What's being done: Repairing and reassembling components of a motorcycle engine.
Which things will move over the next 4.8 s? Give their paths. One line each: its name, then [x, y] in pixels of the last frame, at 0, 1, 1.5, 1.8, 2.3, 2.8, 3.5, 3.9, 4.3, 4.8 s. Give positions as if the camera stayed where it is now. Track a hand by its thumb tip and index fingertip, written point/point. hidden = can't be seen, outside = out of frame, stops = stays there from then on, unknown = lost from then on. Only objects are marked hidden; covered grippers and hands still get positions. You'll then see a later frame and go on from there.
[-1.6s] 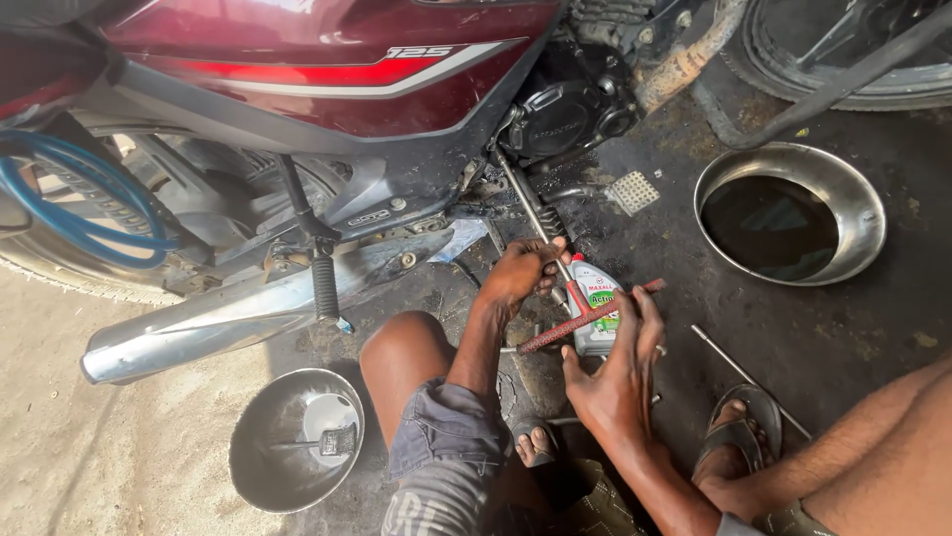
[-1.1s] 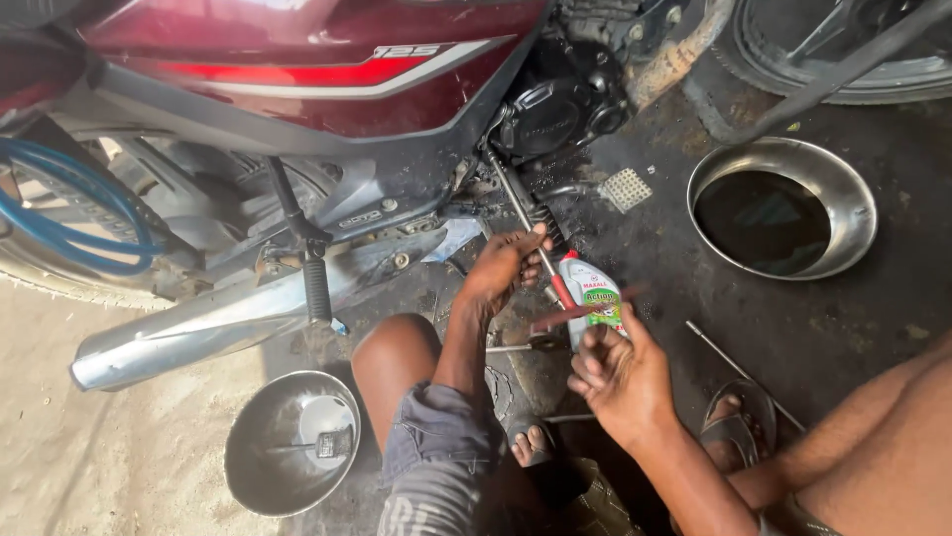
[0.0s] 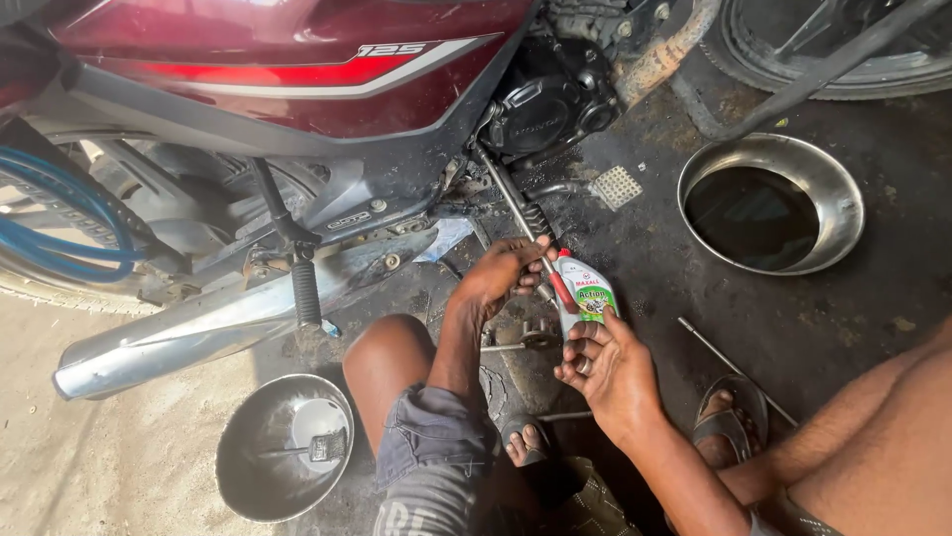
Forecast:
left hand: [545, 243]/[553, 260] [536, 242]/[547, 260] [530, 232]/[537, 259] [531, 231]/[537, 259] [525, 238]/[538, 255] [513, 246]/[549, 245] [529, 256]/[539, 250] [534, 259]/[541, 252] [524, 229]/[543, 234] [540, 227]/[551, 244]
right hand: [612, 310]/[583, 339] [558, 310]/[556, 299] [577, 293]/[547, 314] [544, 300]/[554, 271] [530, 289]/[560, 307] [522, 279]/[536, 291] [540, 283]/[546, 299] [546, 268]/[543, 264] [547, 278]/[547, 295] [558, 286]/[555, 286]

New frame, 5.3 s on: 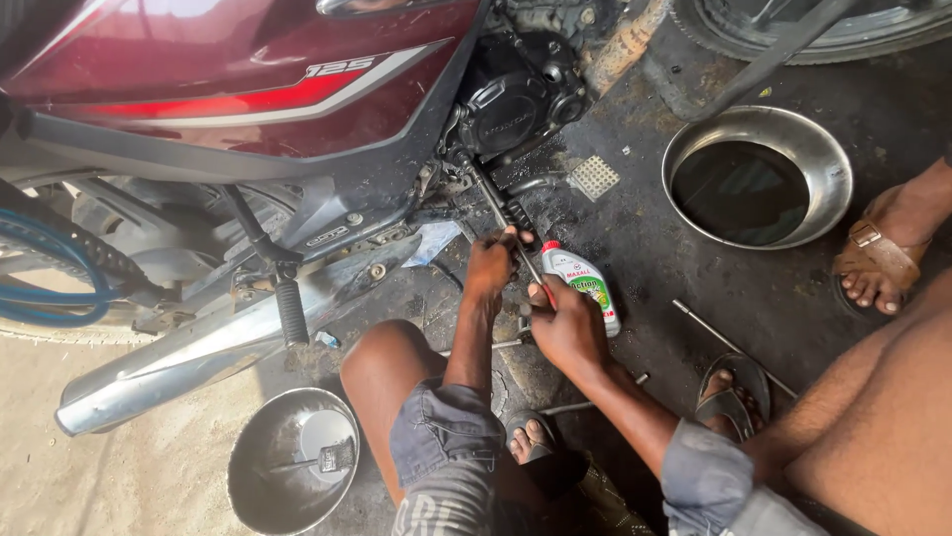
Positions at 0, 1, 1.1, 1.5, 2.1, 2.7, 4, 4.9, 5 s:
red T-handle socket wrench: [525, 259] [536, 274] [535, 276] [538, 266] [533, 261] [539, 260] [525, 243] [542, 234] [545, 236]
left hand: [512, 228]/[530, 240] [535, 246]/[545, 267] [535, 249]/[545, 268] [534, 249]/[546, 264] [533, 245]/[540, 261] [535, 241]/[549, 261] [527, 240]/[541, 250] [628, 268]/[607, 269] [631, 268]/[605, 270]
right hand: [539, 298]/[537, 294] [605, 316]/[612, 344] [614, 308]/[609, 340] [597, 320]/[593, 331] [579, 305]/[568, 312] [564, 310]/[559, 314] [539, 271]/[561, 300] [542, 290]/[548, 298] [541, 290]/[547, 298]

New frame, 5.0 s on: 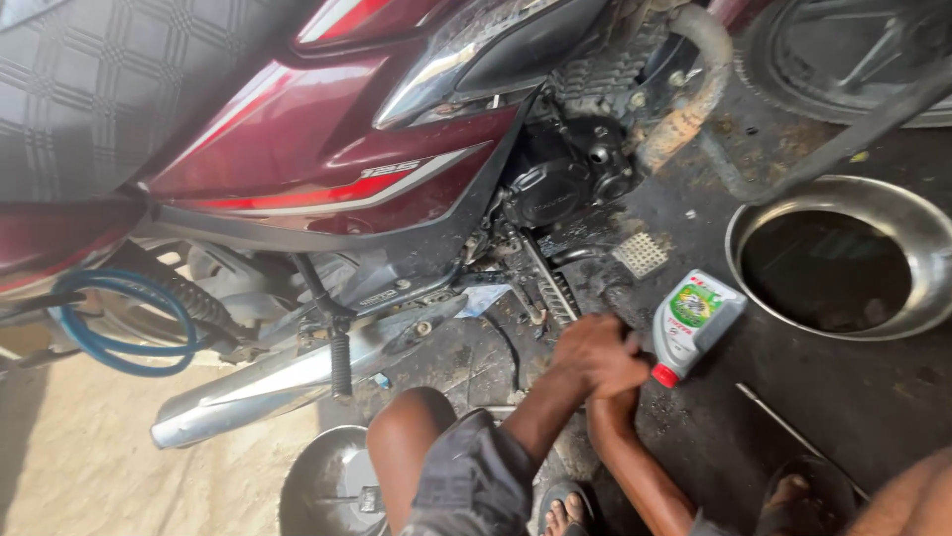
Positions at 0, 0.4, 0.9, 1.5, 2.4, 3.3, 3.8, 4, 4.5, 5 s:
red T-handle socket wrench: [565, 307] [565, 309] [559, 311] [577, 324] [573, 331] [583, 323] [578, 318] [607, 330] [610, 329] [602, 320]
left hand: [645, 361]/[621, 356] [651, 362]/[619, 357] [655, 365]/[623, 347] [589, 342]/[581, 321] [579, 361]/[581, 331] [639, 399]/[634, 386] [647, 417]/[632, 374] [648, 433]/[605, 334] [649, 427]/[604, 340] [654, 414]/[635, 351]
right hand: [565, 357]/[570, 365] [583, 374]/[587, 384] [606, 347]/[604, 357] [599, 370]/[622, 403] [584, 375]/[595, 391] [661, 385]/[648, 376] [626, 373]/[614, 373] [611, 357]/[617, 381] [615, 358]/[624, 388] [594, 374]/[607, 366]

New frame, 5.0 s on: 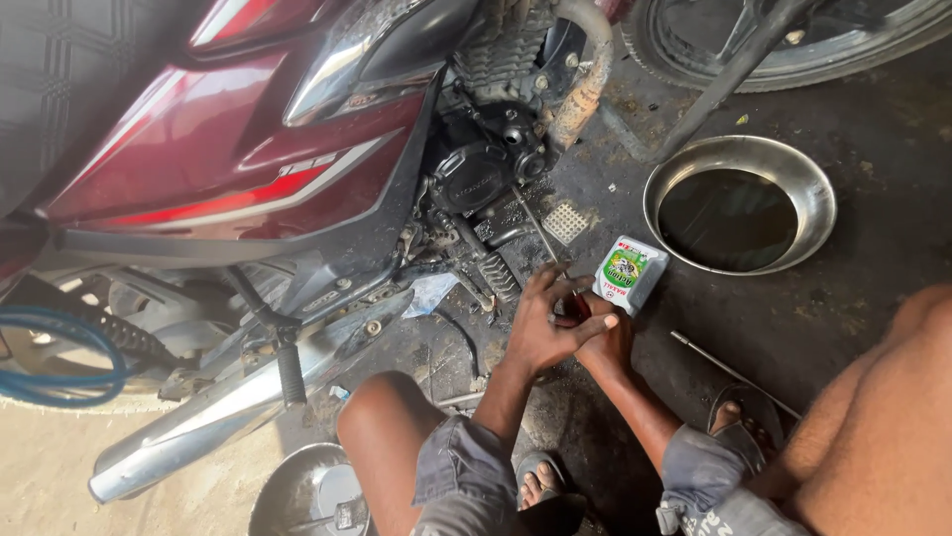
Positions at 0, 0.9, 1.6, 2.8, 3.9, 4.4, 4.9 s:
red T-handle socket wrench: [555, 261] [567, 248] [636, 242] [658, 210] [633, 232] [641, 295] [519, 335]
left hand: [612, 327]/[587, 279] [604, 308]/[596, 292] [605, 284]/[579, 236] [614, 292]/[624, 219] [702, 274]/[664, 249] outside/[494, 534] outside
right hand: [558, 314]/[569, 305] [549, 309]/[551, 303] [580, 269]/[573, 273] [596, 250]/[601, 267] [645, 255]/[618, 249] [670, 286]/[661, 303] [642, 295]/[649, 296]

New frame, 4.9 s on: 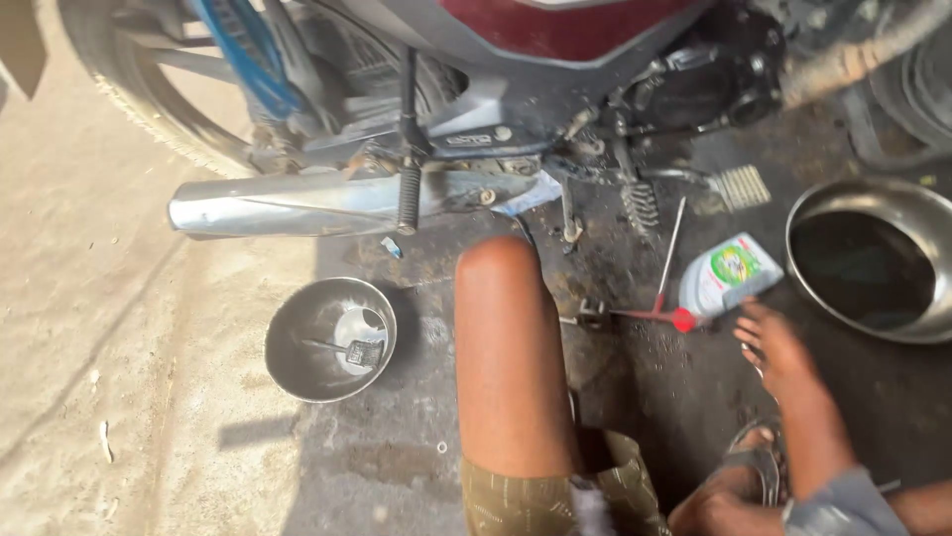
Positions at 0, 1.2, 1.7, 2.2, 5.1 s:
dark grey rag: hidden [697, 357] [679, 361] [679, 398] hidden
left hand: outside/[527, 503] [619, 300]/[678, 324] [636, 274]/[662, 257] [657, 325]/[656, 338] unknown

